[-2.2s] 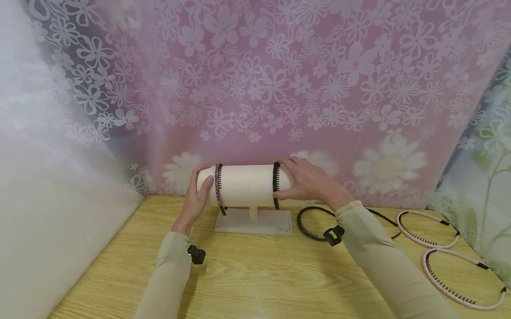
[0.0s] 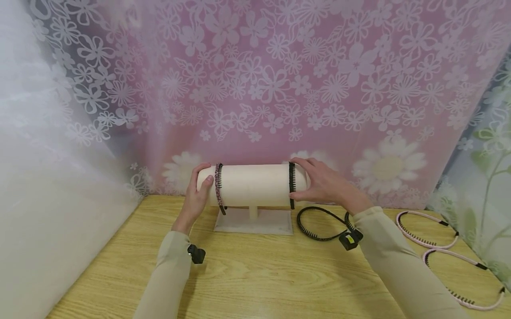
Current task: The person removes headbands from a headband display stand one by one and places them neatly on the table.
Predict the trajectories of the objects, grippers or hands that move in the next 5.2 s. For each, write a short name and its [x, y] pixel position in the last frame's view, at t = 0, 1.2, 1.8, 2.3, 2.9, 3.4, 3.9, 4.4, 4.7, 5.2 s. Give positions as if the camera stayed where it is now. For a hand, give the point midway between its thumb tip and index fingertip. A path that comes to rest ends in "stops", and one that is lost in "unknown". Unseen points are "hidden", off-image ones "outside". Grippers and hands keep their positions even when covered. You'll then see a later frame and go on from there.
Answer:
black toothed headband: [292, 182] [298, 181] [300, 181] [301, 181] [303, 181] [304, 181] [308, 179] [310, 178] [313, 178] [318, 181]
right hand: [295, 177] [301, 179] [304, 183] [306, 187] [309, 188] [310, 188] [316, 187] [319, 185] [320, 185] [327, 191]

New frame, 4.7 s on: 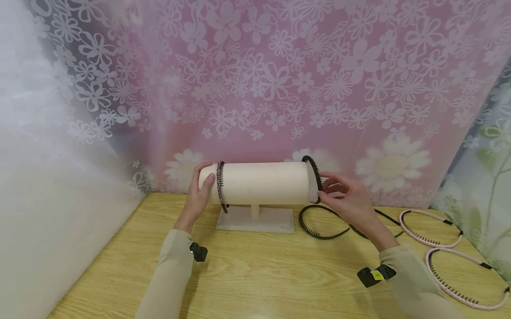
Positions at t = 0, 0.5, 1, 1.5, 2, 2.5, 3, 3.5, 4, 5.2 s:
black toothed headband: [315, 176] [320, 180] [326, 187] [333, 197] [340, 209] [350, 220] [357, 234] [358, 244] [362, 254] [380, 265]
right hand: [323, 184] [330, 189] [337, 198] [341, 209] [345, 220] [353, 233] [356, 245] [358, 255] [361, 266] [379, 283]

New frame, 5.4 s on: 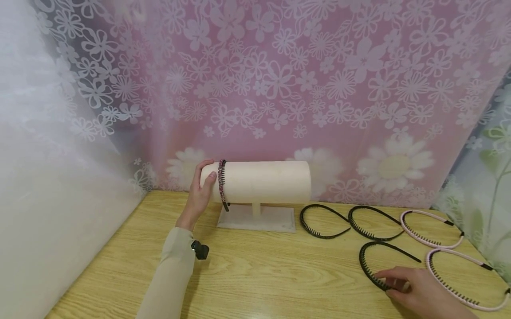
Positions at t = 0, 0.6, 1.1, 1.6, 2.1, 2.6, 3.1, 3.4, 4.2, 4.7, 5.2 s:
right hand: [384, 284] [389, 274] [401, 245] [398, 228] [386, 212] [368, 200] [351, 188] [340, 184] [318, 173] [304, 170] [289, 169]

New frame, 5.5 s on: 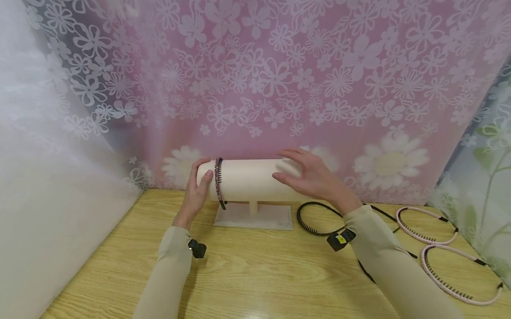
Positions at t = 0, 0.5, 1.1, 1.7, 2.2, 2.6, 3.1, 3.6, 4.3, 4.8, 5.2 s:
right hand: [280, 165] [267, 164] [249, 164] [237, 164] [230, 165] [227, 168] [227, 170] [228, 175] stops

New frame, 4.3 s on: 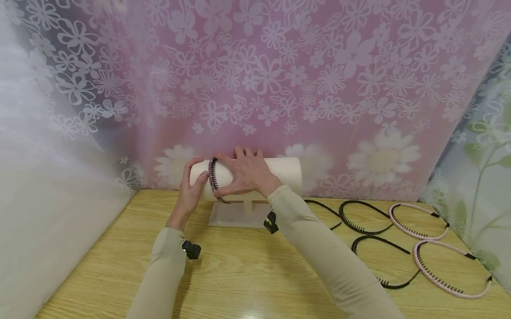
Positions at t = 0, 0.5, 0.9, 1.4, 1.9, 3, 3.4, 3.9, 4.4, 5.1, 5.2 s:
pink and black patterned toothed headband: [213, 180] [214, 180] [216, 180] [220, 179] [223, 179] [235, 179] [240, 178] [241, 178] [246, 178] [258, 179] [259, 179]
right hand: [220, 174] [220, 175] [221, 174] [225, 174] [228, 175] [238, 173] [244, 173] [246, 174] [249, 174] [261, 172] [262, 173]

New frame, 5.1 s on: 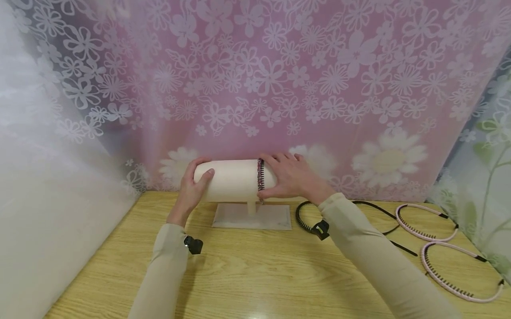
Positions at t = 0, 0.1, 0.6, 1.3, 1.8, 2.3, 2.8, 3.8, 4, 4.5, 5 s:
pink and black patterned toothed headband: [261, 180] [262, 180] [266, 179] [274, 178] [276, 179] [278, 179] [283, 178] [292, 178] [293, 178] [297, 178] [300, 178]
right hand: [263, 174] [265, 174] [268, 174] [276, 174] [278, 174] [279, 175] [284, 174] [294, 174] [295, 174] [297, 175] [300, 175]

